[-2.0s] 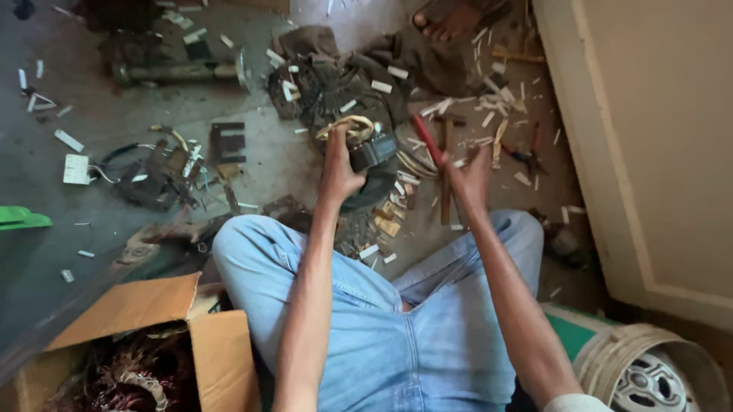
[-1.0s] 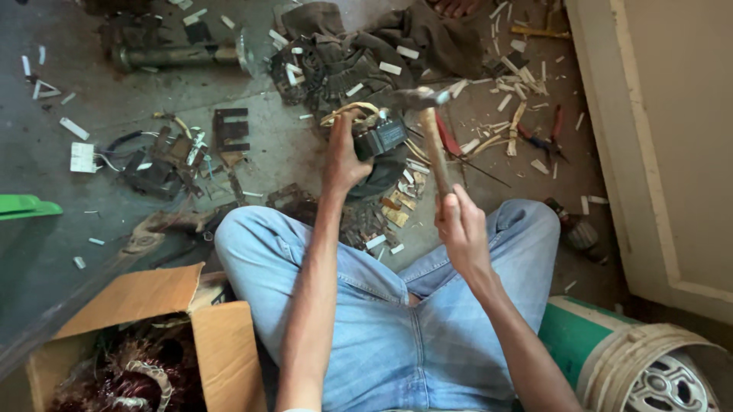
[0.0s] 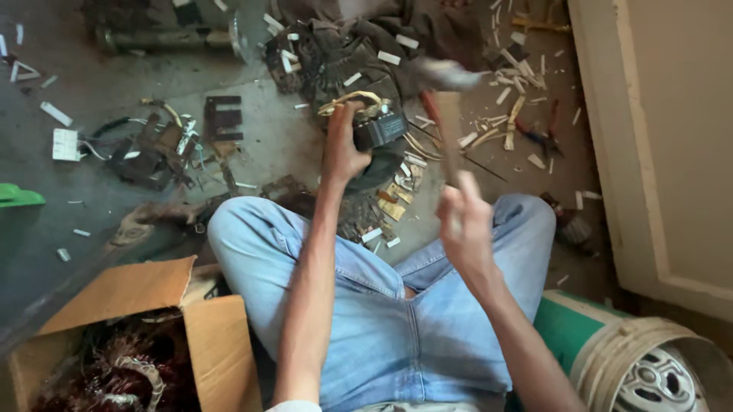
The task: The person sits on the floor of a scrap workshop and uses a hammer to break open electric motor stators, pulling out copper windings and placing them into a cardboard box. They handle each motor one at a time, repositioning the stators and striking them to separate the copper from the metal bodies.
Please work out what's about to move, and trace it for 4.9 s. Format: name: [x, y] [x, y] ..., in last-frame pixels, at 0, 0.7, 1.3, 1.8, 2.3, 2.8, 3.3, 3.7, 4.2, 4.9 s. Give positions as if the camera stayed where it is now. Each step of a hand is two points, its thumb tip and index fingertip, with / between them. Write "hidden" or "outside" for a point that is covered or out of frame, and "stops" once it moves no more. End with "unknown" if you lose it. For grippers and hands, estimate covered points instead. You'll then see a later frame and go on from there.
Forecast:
wooden-handled hammer: [450, 135] [454, 137] [454, 148] [454, 131] [416, 158] [435, 155] [460, 106] [460, 167] [473, 119] [435, 178]
left hand: [366, 144]/[363, 110] [393, 154]/[366, 103] [399, 147]/[358, 97] [389, 135]/[332, 130] [400, 143]/[339, 128] [403, 146]/[345, 126] [402, 142]/[347, 121] [403, 145]/[347, 118] [405, 146]/[349, 117] [412, 151]/[358, 117]
right hand: [446, 186]/[449, 198] [456, 188]/[453, 200] [454, 196]/[446, 213] [461, 176]/[462, 189] [439, 179]/[452, 174] [468, 187]/[470, 166] [492, 176]/[498, 149] [496, 207]/[486, 182] [503, 188]/[508, 151] [480, 204]/[476, 180]

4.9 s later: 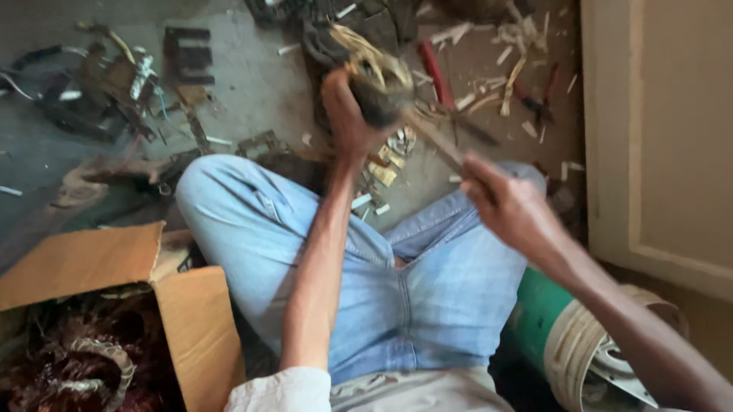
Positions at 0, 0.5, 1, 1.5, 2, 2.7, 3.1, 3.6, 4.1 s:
dark motor stator with cream lead wires: [380, 92] [388, 92] [371, 58] [373, 88] [385, 93] [392, 104] [392, 100] [391, 93] [387, 81]
wooden-handled hammer: [436, 140] [452, 155] [483, 158] [459, 167] [469, 116] [472, 160] [497, 142] [433, 166] [433, 172]
left hand: [404, 110]/[349, 66] [406, 121]/[360, 65] [403, 74]/[324, 29] [368, 71]/[343, 45] [386, 90]/[384, 75] [410, 123]/[383, 110] [400, 85]/[394, 82] [390, 71]/[390, 71] [395, 70]/[383, 70]
right hand: [481, 170]/[479, 144] [474, 193]/[480, 163] [486, 209]/[488, 184] [464, 218]/[464, 195] [481, 181]/[479, 163] [478, 209]/[475, 230] [498, 199]/[483, 216] [471, 205]/[473, 215] [457, 212]/[460, 230]

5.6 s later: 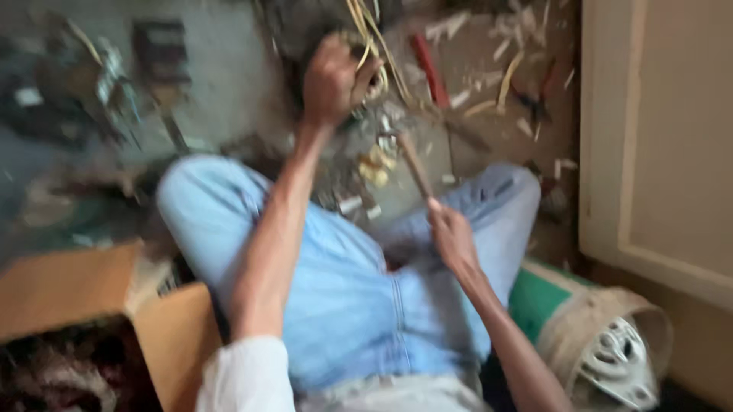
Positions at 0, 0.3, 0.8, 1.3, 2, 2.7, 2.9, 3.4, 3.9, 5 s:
dark motor stator with cream lead wires: [366, 80] [359, 66] [355, 68] [354, 83] [333, 79] stops
wooden-handled hammer: [416, 168] [504, 161] [493, 177] [451, 156] [432, 158] [439, 162] [437, 164] [434, 163] [436, 162] [416, 183]
left hand: [380, 66]/[359, 69] [347, 32]/[342, 53] [344, 34]/[334, 59] [364, 60]/[342, 75] [353, 117]/[336, 127] [350, 115]/[347, 131] [344, 114]/[346, 132] [339, 120]/[339, 128] [336, 109]/[339, 124] [353, 113]/[353, 111]
right hand: [445, 202]/[447, 226] [450, 206]/[446, 226] [427, 210]/[423, 224] [450, 199]/[438, 221] [417, 192]/[418, 210] [419, 192]/[421, 211] [417, 194]/[418, 211] [416, 196]/[415, 212] [427, 195]/[419, 216] [439, 189]/[457, 178]

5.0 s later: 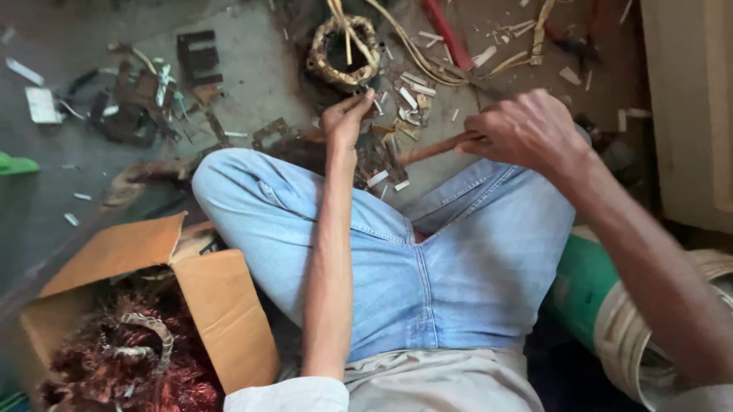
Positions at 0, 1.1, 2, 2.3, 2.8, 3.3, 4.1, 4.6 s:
dark motor stator with cream lead wires: [344, 54] [344, 54] [344, 57] [345, 55] [327, 34] [306, 29] [361, 62] [377, 49]
wooden-handled hammer: [438, 148] [432, 139] [453, 126] [443, 155] [456, 140] [421, 104] [437, 126] [440, 117]
left hand: [374, 90]/[376, 89] [375, 88]/[381, 98] [362, 93]/[310, 67] [369, 84]/[310, 49] [350, 45]/[300, 55] [313, 32]/[268, 42] [380, 124]/[355, 66] [395, 69]/[375, 66]
right hand: [461, 151]/[482, 138] [459, 134]/[474, 118] [475, 146]/[493, 140] [469, 175]/[478, 173] [480, 167]/[482, 170] [446, 132]/[445, 148] [454, 152]/[447, 169] [452, 159]/[458, 160]

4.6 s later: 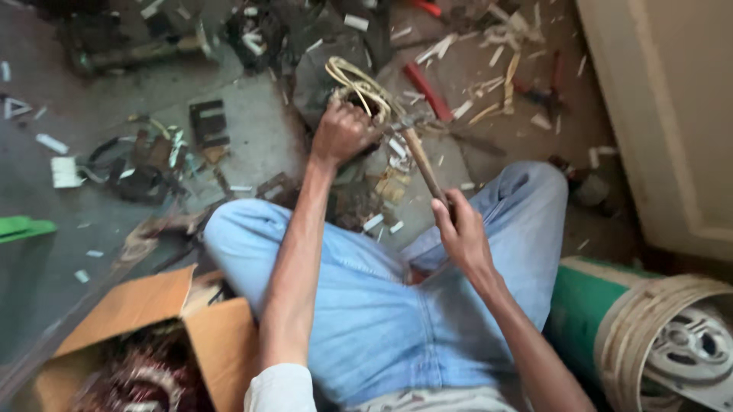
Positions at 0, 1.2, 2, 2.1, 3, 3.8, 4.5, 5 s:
dark motor stator with cream lead wires: [364, 111] [352, 97] [342, 97] [342, 103] [336, 109] [340, 111] [311, 108] [312, 115]
wooden-handled hammer: [424, 166] [486, 128] [503, 160] [399, 170] [446, 155] [424, 167] stops
left hand: [382, 125]/[364, 123] [358, 77]/[348, 96] [344, 74]/[340, 89] [344, 76]/[342, 90] [371, 139]/[341, 116] [371, 134]/[342, 118] [273, 86]/[276, 98] [297, 126]/[283, 116]
right hand: [438, 203]/[444, 202] [473, 174]/[463, 191] [463, 195]/[444, 217] [423, 188]/[418, 215] [445, 183]/[435, 203] [413, 191]/[417, 205] stops

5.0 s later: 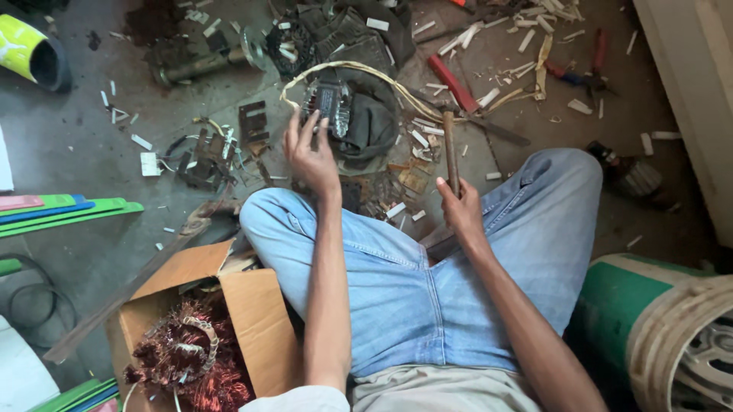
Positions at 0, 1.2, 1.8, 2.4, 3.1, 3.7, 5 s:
dark motor stator with cream lead wires: [328, 109] [354, 119] [354, 102] [345, 106] stops
wooden-handled hammer: [451, 154] [458, 147] [458, 143] [433, 115] [460, 90] [413, 152] [441, 153]
left hand: [324, 122]/[312, 112] [378, 91]/[328, 96] [357, 62]/[346, 95] [328, 72]/[345, 77] [326, 74]/[353, 75] [332, 74]/[363, 72] [335, 62]/[365, 69]
right hand: [439, 180]/[446, 195] [458, 174]/[453, 197] [467, 171]/[459, 200] [442, 154]/[438, 185] [473, 145]/[477, 180] [442, 165]/[461, 200] [475, 169]/[488, 188]

